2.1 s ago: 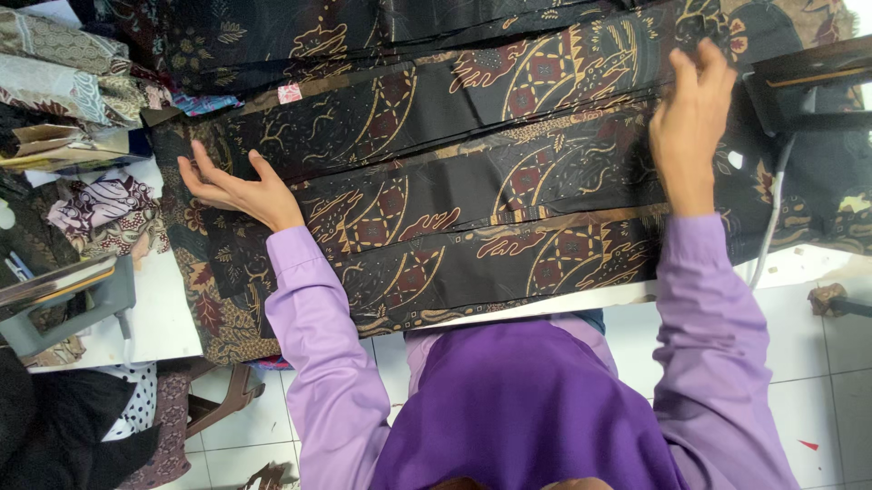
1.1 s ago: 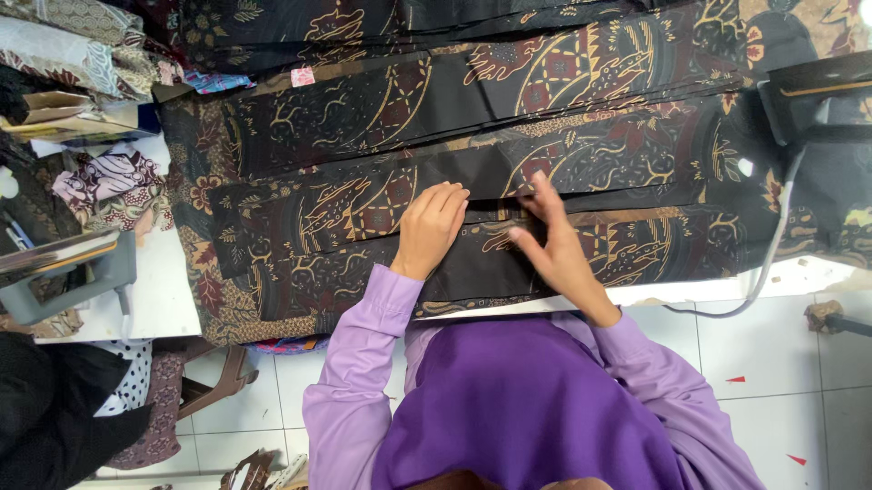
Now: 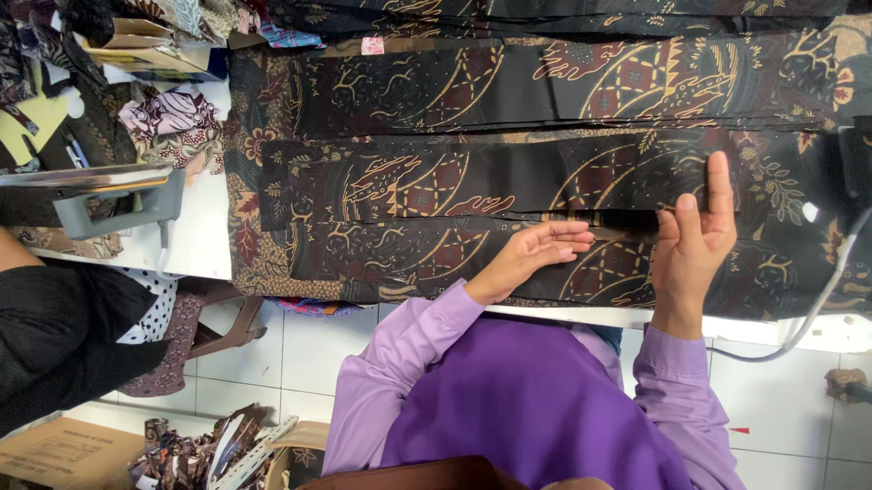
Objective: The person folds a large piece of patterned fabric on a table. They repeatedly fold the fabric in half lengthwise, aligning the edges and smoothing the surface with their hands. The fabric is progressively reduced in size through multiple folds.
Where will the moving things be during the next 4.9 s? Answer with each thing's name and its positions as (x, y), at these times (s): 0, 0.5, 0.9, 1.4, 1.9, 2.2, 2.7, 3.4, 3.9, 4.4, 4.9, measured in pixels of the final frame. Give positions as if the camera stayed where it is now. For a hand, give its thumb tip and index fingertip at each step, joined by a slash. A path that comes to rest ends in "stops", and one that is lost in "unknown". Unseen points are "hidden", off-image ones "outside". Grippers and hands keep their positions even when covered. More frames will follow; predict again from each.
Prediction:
black batik strip with maroon diamond motif: (525, 177) (521, 182) (494, 186) (495, 202) (573, 284) (598, 278) (607, 213) (569, 179) (554, 165) (546, 92) (548, 92)
left hand: (567, 250)/(584, 227) (559, 242)/(568, 225) (480, 209)/(480, 200) (491, 225)/(489, 228) (561, 308)/(573, 285) (556, 361)/(559, 339) (430, 262)/(433, 241) (342, 198)/(333, 164) (320, 184)/(309, 147) (319, 89)/(292, 56) (337, 88)/(322, 56)
right hand: (681, 196)/(717, 154) (684, 217)/(729, 170) (645, 269)/(638, 225) (639, 223)/(631, 197) (622, 254)/(573, 239) (658, 219)/(641, 197) (808, 172)/(817, 145) (757, 172)/(765, 149) (788, 160)/(798, 133) (742, 79)/(769, 79) (750, 132)/(828, 123)

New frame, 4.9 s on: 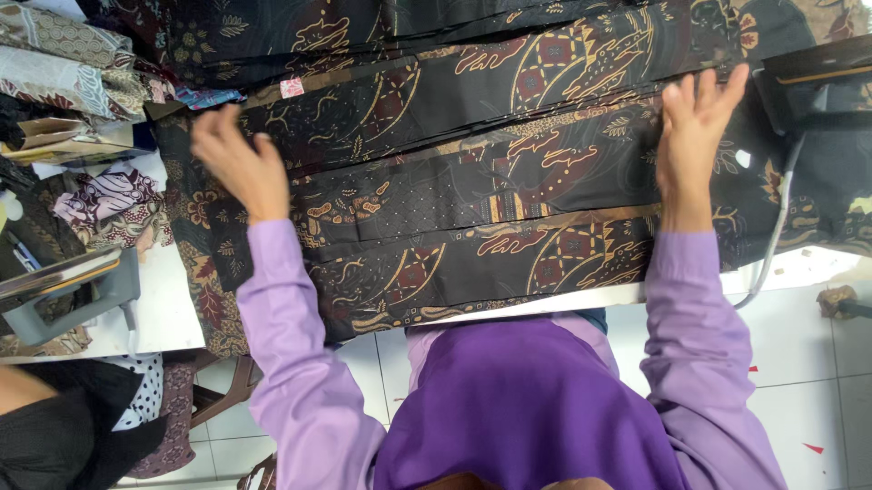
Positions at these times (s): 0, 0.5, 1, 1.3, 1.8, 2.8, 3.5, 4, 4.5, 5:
left hand: (265, 139)/(240, 113) (465, 237)/(467, 217) (472, 237)/(462, 219) (466, 232)/(464, 219) (457, 237)/(459, 221) (418, 216)/(430, 204) (292, 225)/(298, 203) (290, 232)/(295, 206) (290, 232)/(296, 205) (289, 234)/(288, 206)
right hand: (670, 96)/(740, 72) (569, 242)/(559, 211) (547, 239)/(544, 205) (578, 219)/(586, 184) (629, 199)/(644, 164) (674, 193)/(683, 149) (678, 165)/(658, 133) (685, 168)/(662, 135) stops

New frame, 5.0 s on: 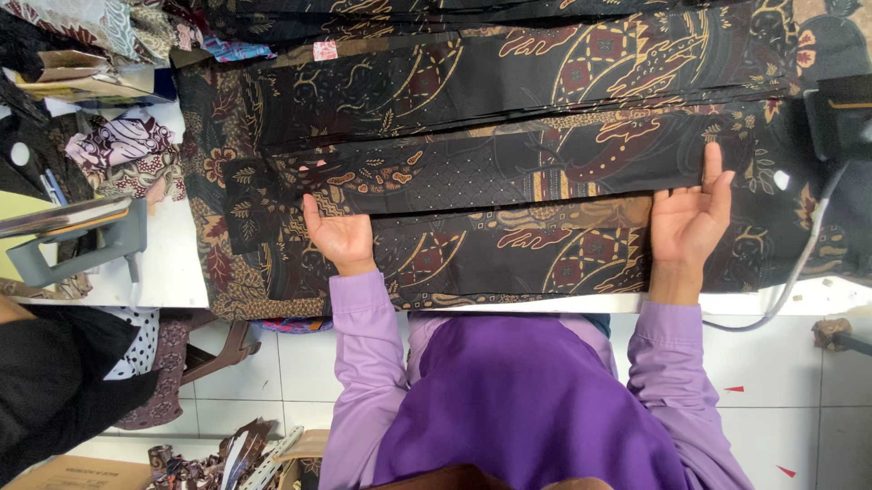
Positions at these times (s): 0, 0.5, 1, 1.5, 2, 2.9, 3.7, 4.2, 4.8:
black batik strip with dots and stripes: (504, 167) (503, 168) (506, 171) (501, 168) (500, 169) (504, 168) (512, 168) (516, 168) (598, 157)
left hand: (307, 196)/(309, 167) (309, 195)/(315, 167) (287, 203)/(304, 166) (286, 206)/(297, 169) (302, 200)/(290, 182) (290, 213)/(295, 181) (294, 215)/(296, 185) (297, 215)/(293, 196) (613, 211)/(581, 143)
right hand: (733, 175)/(710, 140) (734, 176)/(711, 142) (732, 177)/(713, 143) (733, 172)/(713, 143) (734, 171)/(714, 140) (735, 171)/(715, 141) (742, 172)/(721, 137) (743, 171)/(724, 134) (661, 174)/(710, 136)

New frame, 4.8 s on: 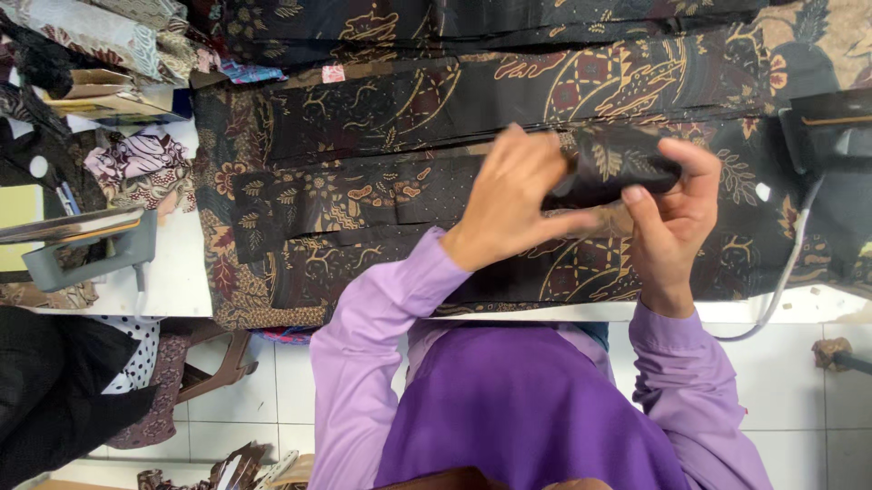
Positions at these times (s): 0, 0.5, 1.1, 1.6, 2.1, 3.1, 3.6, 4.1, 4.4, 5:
black batik strip with dots and stripes: (579, 170) (538, 120) outside outside outside stops
black batik strip with dots and stripes: hidden hidden (475, 186) (475, 186) (475, 186) (475, 183) (489, 217) (481, 234) (441, 221) (438, 74)
right hand: (637, 185)/(678, 151) (470, 217)/(467, 169) (677, 18)/(687, 3) outside (649, 36)/outside (538, 239)/(536, 216) (548, 244)/(557, 230) (494, 286)/(524, 206) (480, 267)/(474, 238) (646, 108)/(653, 93)

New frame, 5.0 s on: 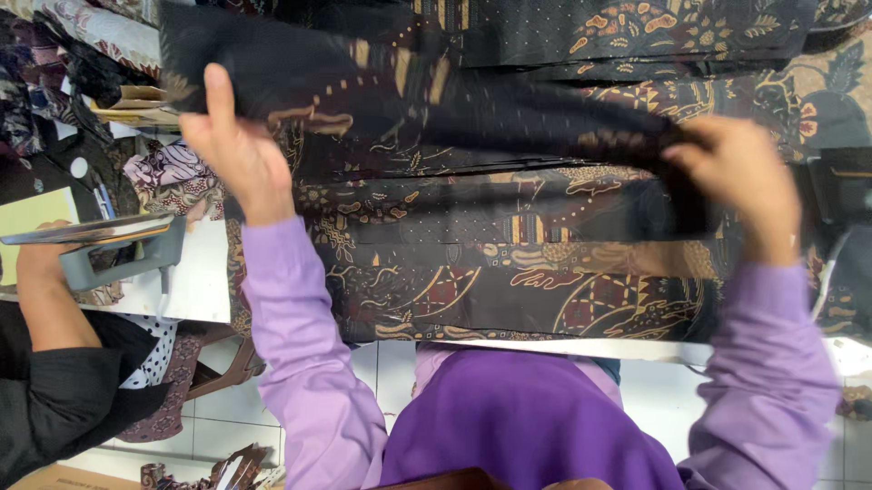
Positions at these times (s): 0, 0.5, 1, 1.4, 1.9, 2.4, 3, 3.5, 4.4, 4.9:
black batik strip with dots and stripes: (470, 106) (521, 22) (522, 5) outside (531, 27) (531, 27) (531, 27) (531, 27) (531, 27) hidden
black batik strip with dots and stripes: (497, 218) (497, 218) (497, 218) (497, 218) (497, 218) (505, 212) (504, 211) (526, 194) (712, 134) (447, 38)
left hand: (217, 76)/(208, 57) (289, 18)/(260, 9) outside outside (441, 130)/(440, 117) (485, 221)/(488, 188) (431, 213)/(423, 184) (516, 214)/(532, 148) (788, 92)/(755, 84) outside
right hand: (672, 152)/(679, 137) outside outside outside (637, 130)/(646, 115) (626, 218)/(629, 171) (669, 207)/(682, 187) (687, 198)/(703, 189) (446, 246)/(446, 197) (630, 128)/(632, 118)

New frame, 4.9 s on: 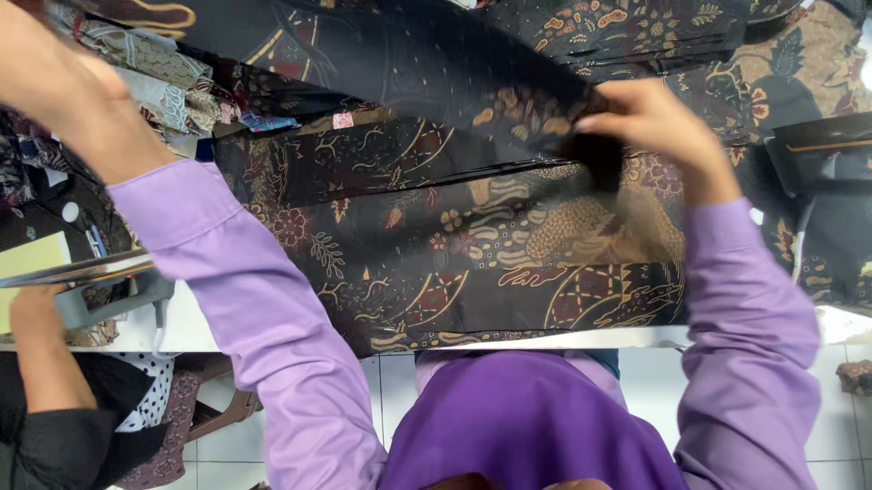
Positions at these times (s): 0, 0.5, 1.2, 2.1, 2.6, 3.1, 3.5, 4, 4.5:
black batik strip with maroon diamond motif: (499, 129) (499, 129) (499, 129) (479, 127) (505, 197) (515, 195) (518, 189) (535, 195) (547, 191)
black batik strip with dots and stripes: (402, 61) (477, 39) (480, 30) stops
stack of black batik strips: (484, 152) (484, 152) (484, 152) (494, 135) (520, 205) (529, 198) stops
left hand: outside (255, 55)/(222, 51) (423, 189)/(419, 140) (302, 146)/(318, 121) (372, 223)/(382, 176) (668, 231)/(677, 219) (664, 221)/(659, 218) (665, 157)/(668, 142) (696, 228)/(702, 212)
right hand: (586, 126)/(588, 116) (706, 3)/outside (522, 180)/(542, 114) (575, 113)/(578, 85) (727, 239)/(728, 205) (756, 248)/(767, 229) (757, 248)/(768, 231) (756, 248)/(768, 235) (737, 249)/(736, 233)

